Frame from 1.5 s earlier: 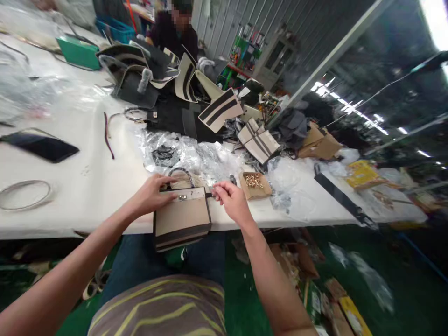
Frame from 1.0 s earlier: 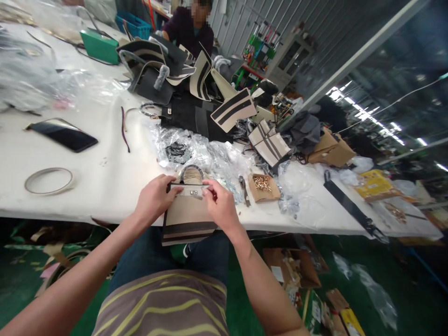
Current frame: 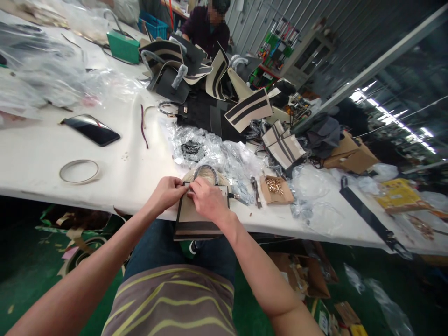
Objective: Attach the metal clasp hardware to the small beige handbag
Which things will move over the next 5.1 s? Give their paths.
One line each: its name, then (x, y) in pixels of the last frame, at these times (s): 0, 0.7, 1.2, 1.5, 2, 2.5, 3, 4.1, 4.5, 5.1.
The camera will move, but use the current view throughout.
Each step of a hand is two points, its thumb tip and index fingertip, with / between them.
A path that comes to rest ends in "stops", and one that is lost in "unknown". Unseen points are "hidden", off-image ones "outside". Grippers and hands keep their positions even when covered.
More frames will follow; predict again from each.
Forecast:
left hand: (188, 189)/(179, 194) (191, 191)/(181, 195) (191, 191)/(180, 195) (191, 191)/(183, 195) (190, 189)/(186, 182) (202, 184)/(197, 172) (219, 193)/(222, 179) (219, 193)/(226, 186) stops
right hand: (190, 194)/(190, 192) (196, 188)/(192, 181) (193, 188)/(191, 188) (192, 187)/(189, 188) (210, 201)/(208, 203) (217, 201)/(210, 201) (246, 197)/(236, 196) (236, 188)/(229, 187) (229, 191)/(225, 190) (229, 190)/(222, 191)

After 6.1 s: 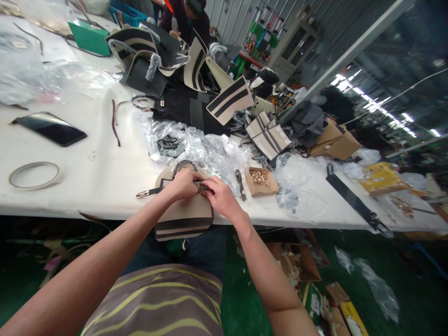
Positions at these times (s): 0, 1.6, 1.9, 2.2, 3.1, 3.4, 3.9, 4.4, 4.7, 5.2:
dark metal thread snips: (241, 184) (241, 184) (241, 184) (244, 186) (256, 193) (217, 185) (209, 182) (208, 177) (208, 175) (216, 180)
right hand: (205, 191)/(199, 187) (205, 192)/(200, 190) (205, 191)/(199, 186) (229, 178)/(229, 173) (264, 170)/(260, 182) (223, 163)/(221, 183) (217, 159)/(217, 180) (213, 146)/(214, 168) (211, 155)/(211, 176) (225, 149)/(223, 174)

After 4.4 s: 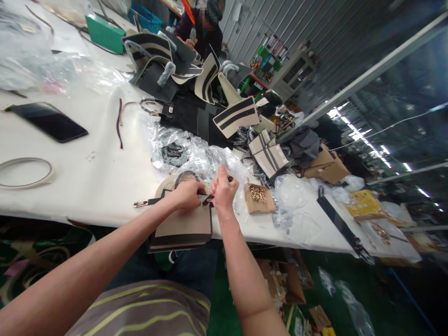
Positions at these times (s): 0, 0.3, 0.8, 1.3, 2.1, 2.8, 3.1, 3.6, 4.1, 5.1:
small beige handbag with dark stripes: (183, 219) (183, 218) (184, 221) (184, 217) (182, 222) (183, 220) (182, 221) (181, 222) (185, 223) (180, 232)
dark metal thread snips: (215, 193) (216, 192) (224, 198) (211, 191) (214, 195) (215, 200) (215, 200) (220, 197) (228, 197) (240, 196)
left hand: (198, 201)/(205, 195) (197, 198)/(205, 196) (199, 199)/(205, 196) (197, 200)/(205, 196) (198, 201)/(206, 196) (196, 199)/(207, 195) (197, 200)/(206, 194) (200, 199)/(207, 193) (198, 200)/(205, 193) (49, 232)/(60, 232)
right hand: (223, 162)/(221, 183) (221, 171)/(217, 192) (236, 168)/(230, 191) (210, 159)/(216, 175) (223, 164)/(222, 186) (221, 177)/(216, 197) (226, 176)/(220, 197) (228, 164)/(229, 182) (224, 180)/(221, 173) (203, 203)/(195, 196)

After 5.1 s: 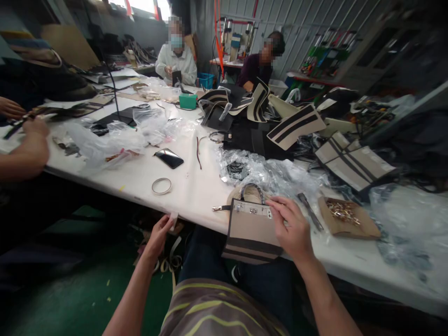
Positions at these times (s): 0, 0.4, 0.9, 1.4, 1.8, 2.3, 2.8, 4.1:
small beige handbag with dark stripes: (253, 231) (252, 224) (260, 222) (257, 225) (258, 221) (252, 225) stops
long beige tape strip: (173, 220) (174, 210) (257, 226) (254, 214) (264, 220) (254, 210) (254, 208) (222, 186)
left hand: (173, 219)/(174, 221) (186, 222)/(185, 224) (248, 229)/(237, 241) (259, 220)/(241, 225) (258, 225)/(256, 236) (252, 211)/(238, 218) (249, 205)/(237, 210) (225, 195)/(214, 203)
right hand: (271, 208)/(263, 201) (263, 210)/(256, 204) (261, 227)/(261, 219) (264, 211)/(260, 213) (277, 222)/(268, 215) (260, 210)/(261, 200) (259, 208)/(260, 198) (254, 211)/(251, 208)

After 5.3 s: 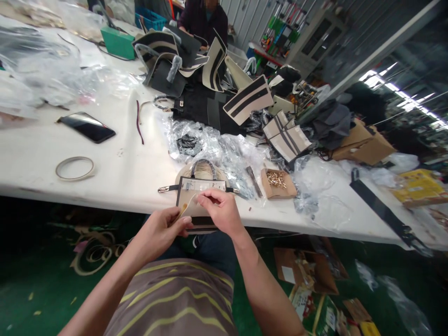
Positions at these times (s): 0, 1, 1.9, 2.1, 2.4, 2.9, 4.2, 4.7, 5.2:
long beige tape strip: (189, 204) (150, 182) (223, 201) (221, 200) (222, 200) (224, 201) hidden hidden (133, 198)
left hand: (193, 218)/(187, 230) (160, 195)/(163, 202) (227, 203)/(229, 212) (229, 202)/(229, 209) (228, 204)/(230, 209) (232, 201)/(232, 206) unknown
right hand: (199, 196)/(197, 199) (232, 178)/(231, 171) (225, 182)/(222, 187) (223, 182)/(221, 187) (223, 184)/(220, 187) (225, 183)/(223, 176) unknown

